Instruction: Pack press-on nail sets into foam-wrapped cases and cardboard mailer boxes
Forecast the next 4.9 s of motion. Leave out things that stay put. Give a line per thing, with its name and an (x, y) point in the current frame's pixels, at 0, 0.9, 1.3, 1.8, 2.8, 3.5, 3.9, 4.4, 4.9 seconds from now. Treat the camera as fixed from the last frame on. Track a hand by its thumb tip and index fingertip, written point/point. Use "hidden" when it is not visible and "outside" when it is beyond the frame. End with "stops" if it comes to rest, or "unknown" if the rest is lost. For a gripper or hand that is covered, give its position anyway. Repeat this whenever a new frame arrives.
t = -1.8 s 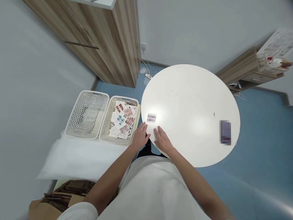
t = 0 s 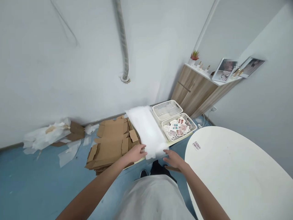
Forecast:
white foam sheet: (146, 131) (146, 129) (145, 126) (147, 125) (150, 134) (175, 144) (201, 165) (222, 198) (222, 197)
right hand: (165, 160)/(163, 151) (153, 140)/(152, 133) (151, 140)/(148, 135) (156, 131)/(155, 128) (162, 132)/(162, 125) (188, 150)/(185, 141) (218, 186)/(216, 175) outside/(232, 210) outside/(231, 214)

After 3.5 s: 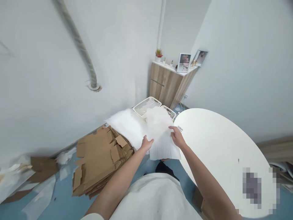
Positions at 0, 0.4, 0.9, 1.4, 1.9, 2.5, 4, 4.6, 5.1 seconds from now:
white foam sheet: (161, 133) (186, 142) (206, 160) (205, 160) (206, 158) (205, 154) (211, 154) (196, 151) (153, 137)
left hand: (153, 139)/(146, 136) (175, 144)/(174, 139) (192, 153)/(190, 147) (193, 155)/(192, 150) (197, 167)/(198, 162) (196, 162)/(197, 155) (187, 143)/(187, 141) (193, 150)/(188, 148) (144, 137)/(144, 137)
right hand: (173, 134)/(168, 127) (199, 152)/(196, 144) (214, 172)/(213, 165) (216, 174)/(213, 168) (210, 180)/(209, 174) (210, 173)/(209, 168) (201, 155)/(207, 155) (194, 161)/(197, 156) (159, 140)/(155, 138)

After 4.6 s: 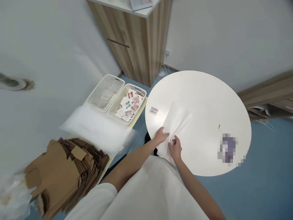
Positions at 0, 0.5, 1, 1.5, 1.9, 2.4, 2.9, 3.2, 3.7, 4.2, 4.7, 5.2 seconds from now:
white foam sheet: (174, 130) (125, 130) (109, 128) (97, 129) stops
clear hinged plastic case: hidden hidden hidden hidden hidden (114, 95) (105, 113) (123, 129) (171, 150) (190, 147) (186, 144) (187, 143)
left hand: (169, 134)/(165, 130) (104, 141)/(107, 138) (113, 145)/(108, 139) (108, 113)/(107, 108) (111, 95)/(113, 94) (113, 94)/(115, 94) (102, 107)/(107, 105) (121, 122)/(123, 120) (174, 142)/(172, 133) (183, 147)/(182, 142) (180, 146)/(180, 140) (179, 148)/(182, 136)
right hand: (171, 143)/(175, 136) (125, 137)/(121, 136) (115, 134)/(111, 131) (112, 106)/(111, 103) (113, 97)/(117, 96) (114, 97)/(115, 96) (110, 111)/(110, 110) (129, 134)/(132, 130) (176, 150)/(178, 142) (193, 149)/(194, 142) (190, 146)/(190, 141) (187, 149)/(186, 144)

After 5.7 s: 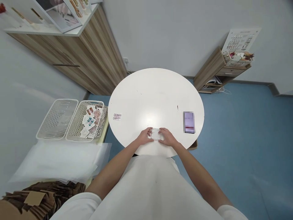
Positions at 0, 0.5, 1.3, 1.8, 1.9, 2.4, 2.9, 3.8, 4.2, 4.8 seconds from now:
card of purple press-on nails: (117, 117) (117, 117) (117, 117) (117, 117) (117, 117) (117, 117) (119, 118) (154, 134) (155, 134) (152, 137)
clear hinged plastic case: (156, 134) (155, 135) (155, 134) (154, 132) (154, 131) (155, 128) (155, 128) (155, 128) (155, 129) (152, 134)
left hand: (153, 141)/(153, 130) (152, 143)/(152, 131) (151, 144)/(149, 132) (150, 143)/(149, 135) (148, 143)/(147, 135) (118, 124)/(116, 117) (118, 123)/(117, 115) (151, 140)/(152, 131) (151, 139)/(153, 129) (150, 137)/(149, 135)
right hand: (160, 141)/(158, 134) (161, 127)/(159, 129) (161, 137)/(162, 130) (159, 140)/(160, 133) (159, 139)/(160, 132) (128, 125)/(128, 118) (122, 122)/(123, 113) (157, 140)/(157, 130) (157, 140)/(157, 130) (154, 141)/(156, 131)

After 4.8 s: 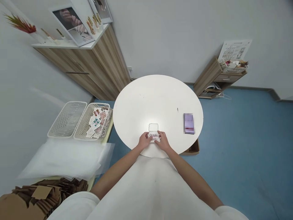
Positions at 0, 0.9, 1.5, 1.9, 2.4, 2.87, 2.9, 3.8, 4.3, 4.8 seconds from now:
card of purple press-on nails: (153, 137) (146, 148) (153, 143) (157, 138) (154, 136) (136, 129) (134, 128) (122, 113) stops
clear hinged plastic case: (153, 134) (147, 144) (153, 142) (157, 138) (154, 136) (136, 128) (134, 128) (122, 113) stops
left hand: (152, 137)/(151, 135) (141, 144)/(144, 142) (148, 140)/(150, 138) (150, 138)/(152, 136) (152, 140)/(151, 138) (135, 133)/(133, 128) (133, 132)/(131, 127) (121, 118)/(120, 113) (120, 119)/(117, 115) (117, 145)/(117, 141)
right hand: (156, 141)/(157, 131) (154, 141)/(152, 137) (160, 144)/(159, 139) (162, 140)/(162, 135) (157, 137)/(159, 132) (139, 132)/(143, 126) (137, 131)/(141, 125) (123, 117)/(127, 112) (124, 118)/(132, 111) (130, 137)/(132, 129)

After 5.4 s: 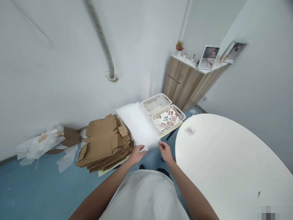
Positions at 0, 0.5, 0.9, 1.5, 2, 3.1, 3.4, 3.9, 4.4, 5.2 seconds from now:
white foam sheet: (140, 125) (139, 125) (139, 125) (139, 123) (139, 124) (191, 166) (207, 179) (216, 172) (218, 171) (219, 166)
left hand: (147, 150)/(146, 146) (147, 136)/(146, 134) (147, 127)/(146, 129) (142, 128)/(143, 131) (142, 128)/(139, 128) (180, 152)/(178, 140) (198, 163)/(196, 152) (198, 167)/(200, 155) (197, 175)/(200, 168) (186, 136)/(185, 129)
right hand: (160, 144)/(158, 143) (147, 138)/(149, 131) (147, 136)/(146, 128) (145, 130)/(143, 127) (144, 126)/(143, 121) (212, 177)/(213, 168) (224, 197)/(226, 190) (219, 195)/(228, 188) (213, 193)/(220, 187) (196, 148)/(200, 146)

